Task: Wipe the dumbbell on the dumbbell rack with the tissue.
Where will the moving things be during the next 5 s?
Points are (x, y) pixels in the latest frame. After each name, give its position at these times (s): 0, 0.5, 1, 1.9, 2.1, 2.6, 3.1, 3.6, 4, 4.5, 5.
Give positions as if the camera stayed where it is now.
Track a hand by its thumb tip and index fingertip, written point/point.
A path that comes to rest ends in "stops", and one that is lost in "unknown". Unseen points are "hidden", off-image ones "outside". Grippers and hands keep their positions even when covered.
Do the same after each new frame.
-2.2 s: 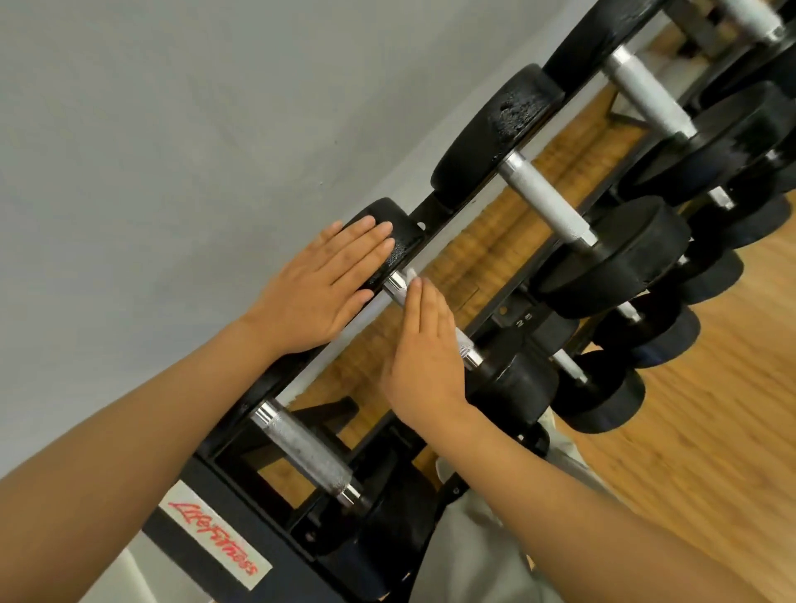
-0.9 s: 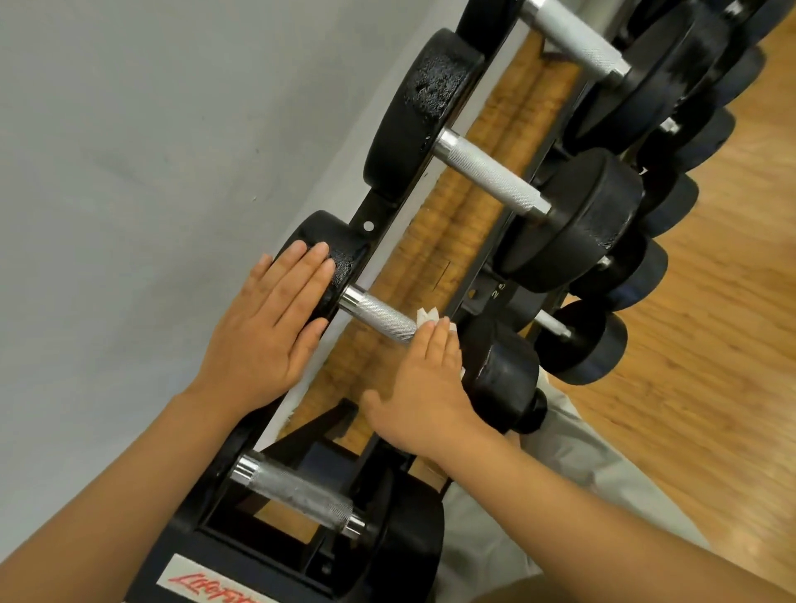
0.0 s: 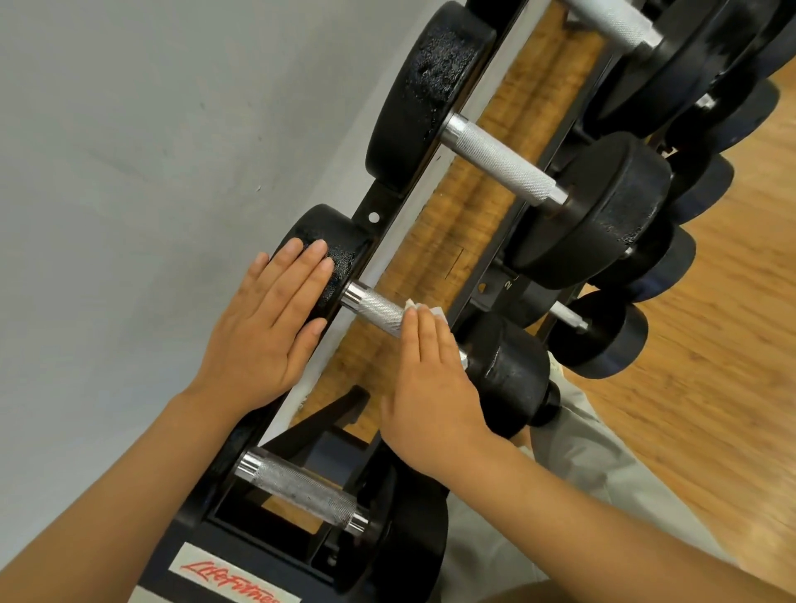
white tissue: (432, 322) (445, 332) (387, 306) (335, 258) (320, 245) (291, 256) (254, 273) (247, 282) (307, 256) (328, 255) (410, 220)
left hand: (318, 304)/(319, 250) (316, 304)/(319, 250) (318, 308)/(314, 250) (297, 364)/(277, 311) (297, 362)/(278, 311) (300, 359)/(273, 311) (252, 411)/(219, 376) (244, 410)/(225, 386) (242, 408)/(227, 387) (264, 390)/(249, 360) (334, 300)/(303, 270)
right hand: (382, 382)/(416, 301) (384, 376)/(410, 297) (406, 336)/(388, 273) (277, 265)/(263, 196) (339, 314)/(311, 251) (325, 329)/(281, 290) (299, 341)/(271, 314) (293, 347)/(263, 315) (352, 274)/(283, 274) (384, 290)/(314, 284) (416, 220)/(389, 192)

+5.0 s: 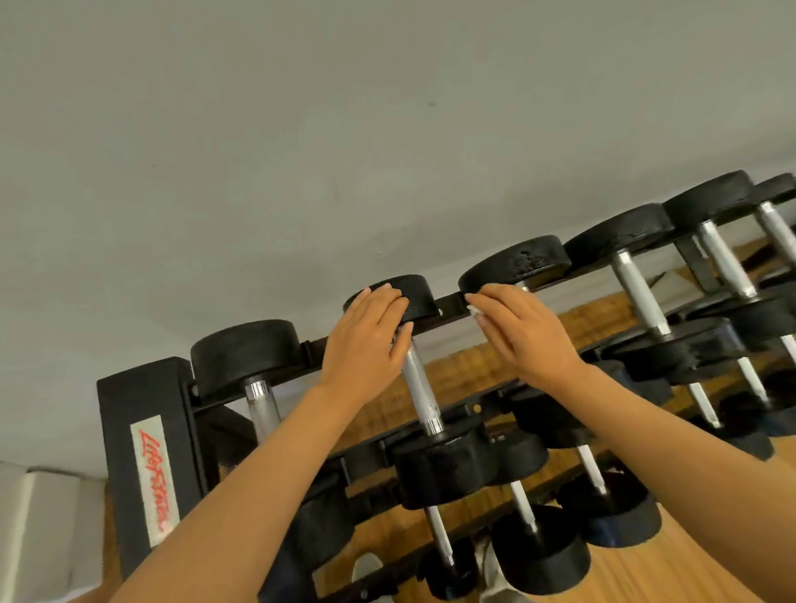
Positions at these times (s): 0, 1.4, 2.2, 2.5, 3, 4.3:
white tissue: (475, 311) (467, 259) (507, 237) (563, 255) (516, 316) (545, 356)
left hand: (405, 321)/(398, 298) (435, 313)/(411, 284) stops
right hand: (480, 311)/(473, 291) (459, 305)/(448, 272) (505, 277)/(485, 256) (570, 276)/(561, 242) (525, 321)/(511, 311) (554, 354)/(524, 350)

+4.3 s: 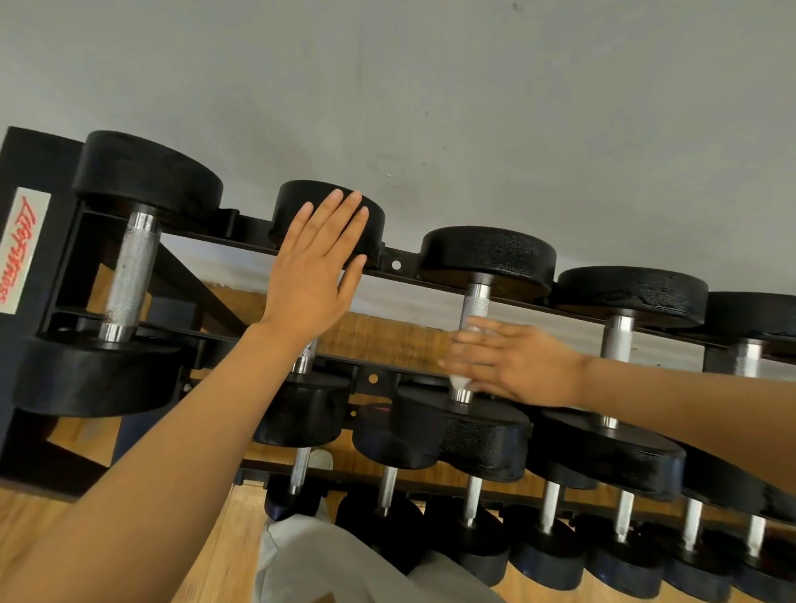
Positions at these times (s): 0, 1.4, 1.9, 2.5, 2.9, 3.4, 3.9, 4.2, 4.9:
white tissue: (459, 369) (459, 375) (462, 373) (476, 324) (472, 328) (475, 341) (478, 356) (482, 364) (485, 324)
left hand: (360, 249)/(356, 200) (358, 249)/(357, 200) (360, 249)/(357, 200) (356, 250)/(356, 201) (358, 250)/(356, 201) (370, 255)/(357, 203) (450, 260)/(493, 228) (455, 263)/(506, 247) (458, 262)/(503, 247)
right hand: (466, 372)/(445, 351) (477, 391)/(444, 382) (481, 375)/(449, 357) (488, 328)/(473, 292) (491, 333)/(468, 301) (454, 342)/(493, 299) (444, 297)/(494, 287) (461, 308)/(503, 291) (434, 340)/(485, 324)

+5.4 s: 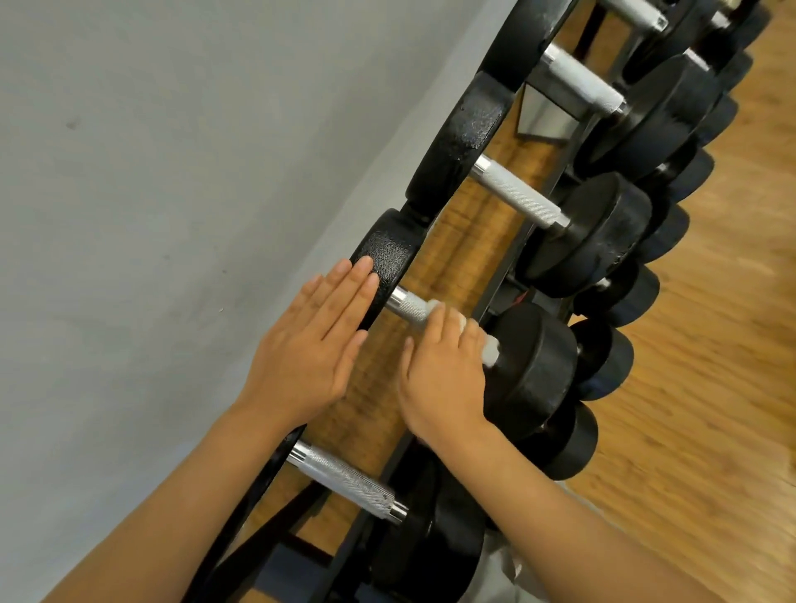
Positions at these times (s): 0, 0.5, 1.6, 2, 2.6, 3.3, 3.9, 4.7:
white tissue: (465, 332) (470, 333) (449, 312) (457, 319) (423, 298) (543, 370) (550, 373) (539, 328)
left hand: (359, 321)/(364, 271) (359, 321)/(364, 270) (361, 323)/(361, 272) (360, 320)/(360, 269) (358, 319)/(360, 267) (394, 328)/(357, 273) (391, 327)/(357, 274) (388, 327)/(356, 274)
right hand: (411, 339)/(439, 312) (406, 318)/(418, 297) (396, 317)/(401, 286) (396, 323)/(401, 281) (446, 346)/(407, 281) (549, 428)/(521, 377) (521, 425)/(499, 374) (549, 345)/(542, 295)

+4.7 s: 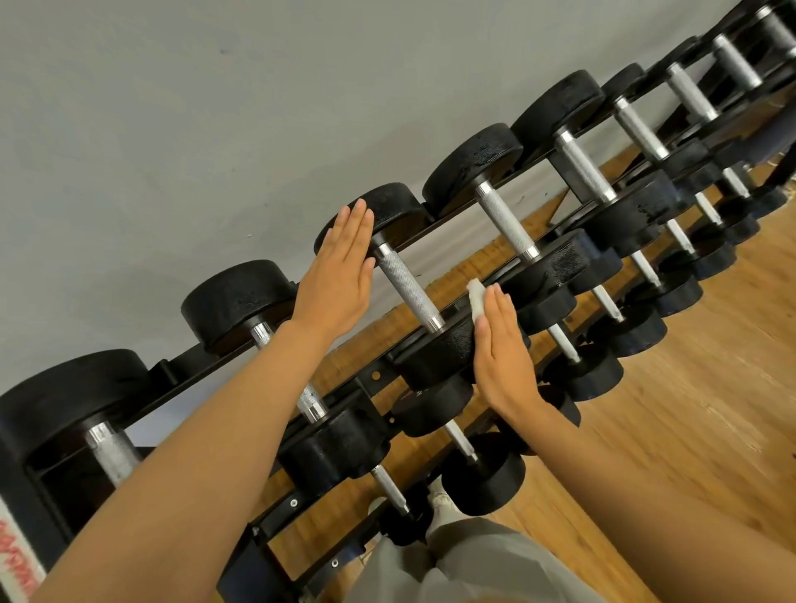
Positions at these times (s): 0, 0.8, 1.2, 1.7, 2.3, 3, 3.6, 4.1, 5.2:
white tissue: (479, 302) (437, 346) (462, 304) (464, 316) (434, 353) (519, 314) (538, 268) (558, 262) (558, 264)
left hand: (368, 257)/(361, 210) (369, 254)/(360, 209) (368, 255)/(361, 211) (369, 254)/(362, 209) (375, 254)/(362, 208) (483, 328)/(461, 284) (497, 322)/(465, 296) (495, 324)/(463, 301) (488, 320)/(458, 301)
right hand: (480, 313)/(491, 283) (428, 379)/(416, 338) (465, 316)/(470, 285) (465, 334)/(470, 296) (432, 381)/(414, 347) (533, 331)/(513, 305) (540, 297)/(517, 275) (563, 287)/(537, 264) (563, 284)/(536, 260)

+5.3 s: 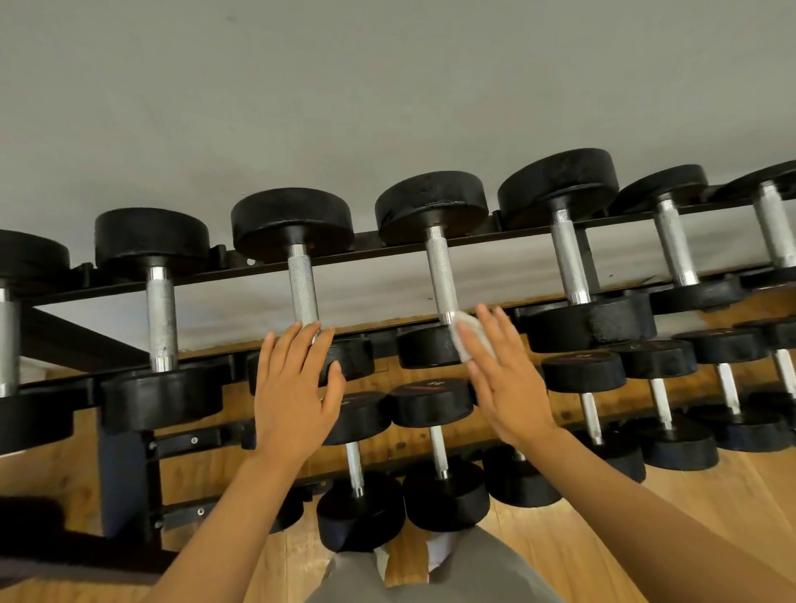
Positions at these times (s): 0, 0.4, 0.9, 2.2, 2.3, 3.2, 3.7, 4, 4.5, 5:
white tissue: (469, 336) (449, 332) (476, 331) (418, 264) (425, 265) (430, 304) (436, 313) (421, 275) (422, 263) (426, 254)
right hand: (473, 357)/(465, 315) (427, 360)/(417, 325) (481, 354)/(472, 313) (432, 275)/(424, 274) (436, 280)/(429, 281) (451, 298)/(431, 305) (459, 310)/(435, 314) (443, 288)/(419, 278) (451, 277)/(427, 263) (447, 275)/(426, 257)

